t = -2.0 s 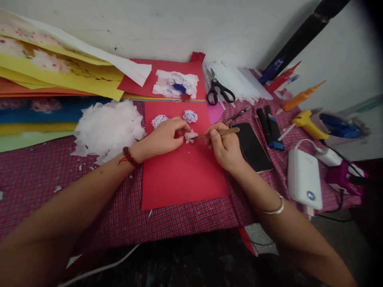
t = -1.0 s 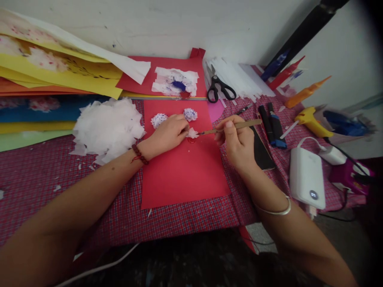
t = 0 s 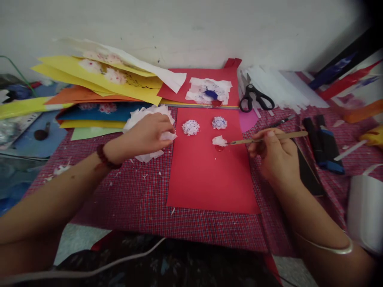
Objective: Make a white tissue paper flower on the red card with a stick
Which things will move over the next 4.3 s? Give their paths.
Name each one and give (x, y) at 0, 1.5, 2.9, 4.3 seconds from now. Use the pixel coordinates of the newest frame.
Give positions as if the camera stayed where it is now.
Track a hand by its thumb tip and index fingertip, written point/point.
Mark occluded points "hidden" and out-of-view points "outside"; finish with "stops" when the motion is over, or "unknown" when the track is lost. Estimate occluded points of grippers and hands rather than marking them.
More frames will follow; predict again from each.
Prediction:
flat wooden stick: (267, 139) (262, 142) (250, 148) (253, 141)
small white tissue piece: (168, 136) (207, 145) (220, 141) hidden
left hand: (172, 138)/(171, 136) (206, 139)/(205, 142) (215, 142)/(216, 145) (206, 140)/(202, 141)
right hand: (265, 131)/(256, 139) (259, 133)/(250, 143) (240, 145)/(234, 150) (248, 134)/(243, 144)

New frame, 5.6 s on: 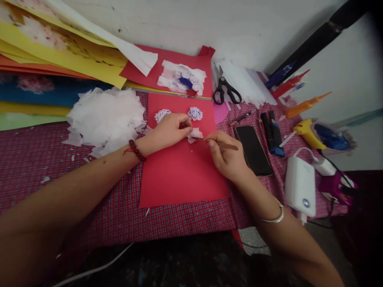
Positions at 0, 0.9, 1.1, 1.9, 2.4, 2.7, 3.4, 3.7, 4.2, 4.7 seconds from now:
flat wooden stick: (218, 143) (237, 136) (229, 134) (227, 135) (242, 128) (248, 128) (237, 131) (244, 132) (256, 131) (262, 131)
small white tissue piece: hidden hidden (148, 136) (151, 131) (194, 152) (207, 146) (203, 145) (213, 147) (216, 141) (210, 137)
left hand: (189, 130)/(189, 132) (186, 125)/(191, 124) (167, 105)/(173, 101) (148, 131)/(144, 137) (190, 150)/(185, 156) (202, 142)/(199, 147) (199, 135)/(195, 140) (199, 134)/(196, 138) (214, 126)/(200, 134) (206, 136)/(199, 140)
right hand: (209, 141)/(203, 144) (242, 130)/(229, 139) (230, 125)/(226, 133) (228, 126)/(223, 134) (245, 116)/(236, 127) (253, 114)/(241, 129) (232, 123)/(229, 134) (237, 121)/(235, 135) (253, 117)/(243, 133) (263, 116)/(249, 132)

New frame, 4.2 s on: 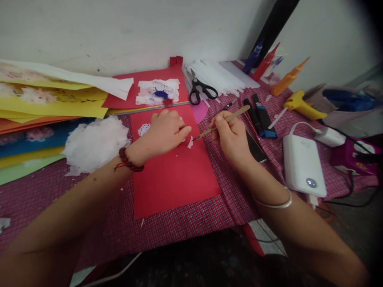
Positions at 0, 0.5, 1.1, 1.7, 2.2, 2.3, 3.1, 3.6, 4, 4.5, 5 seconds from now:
flat wooden stick: (222, 124) (227, 122) (208, 130) (205, 131) (202, 130) (203, 130) (215, 126) (213, 128) (213, 130) (205, 135) (206, 134)
small white tissue piece: hidden hidden hidden hidden hidden hidden hidden (123, 143) (114, 152) (153, 162) (154, 165)
left hand: (188, 128)/(180, 139) (185, 139)/(180, 144) (181, 139)/(177, 145) (160, 135)/(157, 134) (163, 143)/(173, 132) (163, 143)/(173, 133) (150, 163)/(153, 161) (124, 147)/(124, 149) (109, 147)/(106, 149) (155, 160)/(152, 162) (157, 164)/(151, 168)
right hand: (215, 112)/(213, 128) (221, 109)/(218, 126) (201, 123)/(200, 136) (197, 125)/(198, 138) (194, 125)/(195, 137) (195, 125)/(196, 136) (209, 121)/(206, 130) (205, 124)/(204, 132) (205, 125)/(202, 134) (198, 130)/(196, 140) (198, 129)/(197, 139)

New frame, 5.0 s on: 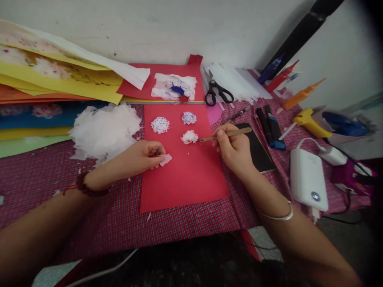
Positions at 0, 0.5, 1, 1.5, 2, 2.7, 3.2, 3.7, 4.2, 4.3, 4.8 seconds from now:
flat wooden stick: (225, 136) (228, 132) (220, 134) (217, 131) (238, 130) (217, 138) (223, 133) (225, 134) (223, 135) stops
small white tissue piece: (166, 159) (166, 162) (167, 163) (171, 158) (192, 140) (189, 138) hidden hidden hidden hidden hidden
left hand: (170, 159)/(162, 162) (170, 162)/(165, 166) (169, 162)/(164, 165) (176, 157)/(171, 160) (189, 138)/(189, 141) (183, 128)/(189, 130) (183, 131)/(189, 133) (121, 119)/(127, 119) (122, 162)/(126, 152) (123, 159)/(125, 153) (110, 152)/(112, 153)
right hand: (219, 129)/(215, 139) (226, 124)/(220, 134) (213, 128)/(209, 139) (212, 123)/(209, 134) (234, 119)/(227, 132) (208, 135)/(205, 142) (216, 128)/(212, 138) (222, 125)/(219, 133) (217, 130)/(216, 136) stops

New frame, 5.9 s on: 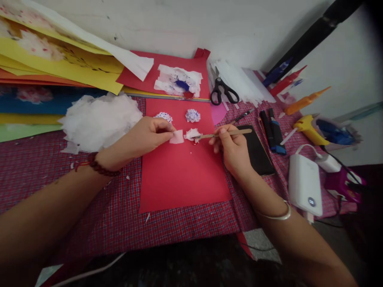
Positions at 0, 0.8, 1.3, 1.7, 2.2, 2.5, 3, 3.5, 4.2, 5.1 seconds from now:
flat wooden stick: (223, 134) (238, 135) (224, 143) (220, 148) (228, 137) (227, 137) (225, 136) stops
small white tissue piece: (177, 137) (193, 140) (194, 137) hidden hidden hidden hidden hidden hidden hidden
small white tissue piece: hidden hidden hidden hidden hidden hidden hidden (121, 150) (144, 159) (173, 145)
left hand: (174, 134)/(175, 140) (185, 138)/(189, 139) (185, 129)/(187, 130) (181, 131)/(186, 132) (177, 115)/(180, 119) (91, 80)/(105, 101) (114, 152)/(119, 152) (114, 153)/(122, 152) (131, 162)/(132, 165) (173, 145)/(172, 148)
right hand: (220, 126)/(217, 135) (235, 126)/(227, 136) (214, 140)/(209, 145) (212, 144)/(206, 148) (229, 124)/(226, 136) (224, 127)/(221, 136) (222, 129)/(219, 138) (221, 128)/(218, 137) (225, 126)/(219, 136) (219, 127)/(216, 137)

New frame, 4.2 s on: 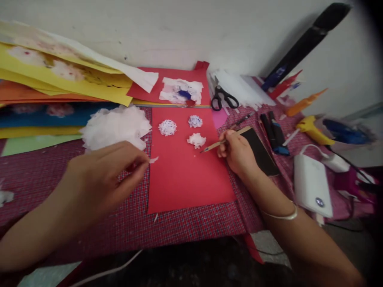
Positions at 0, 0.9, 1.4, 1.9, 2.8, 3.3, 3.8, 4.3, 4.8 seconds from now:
flat wooden stick: (226, 140) (224, 139) (225, 138) (229, 140) (240, 145) (227, 139) (224, 141) (228, 140) (230, 138)
small white tissue piece: (153, 160) (178, 149) (195, 144) (196, 141) hidden hidden hidden hidden hidden
small white tissue piece: hidden hidden hidden hidden hidden hidden (94, 116) (119, 119) (191, 142)
left hand: (143, 163)/(143, 166) (178, 148)/(177, 151) (190, 145)/(188, 150) (191, 142)/(192, 144) (183, 138)/(188, 138) (156, 163)/(157, 166) (94, 110)/(93, 117) (112, 110)/(106, 117) (190, 141)/(189, 138)
right hand: (226, 129)/(221, 139) (220, 131)/(218, 140) (222, 129)/(219, 136) (227, 133)/(220, 141) (230, 141)/(221, 147) (224, 132)/(222, 140) (220, 134)/(219, 142) (221, 133)/(219, 142) (227, 129)/(223, 139)

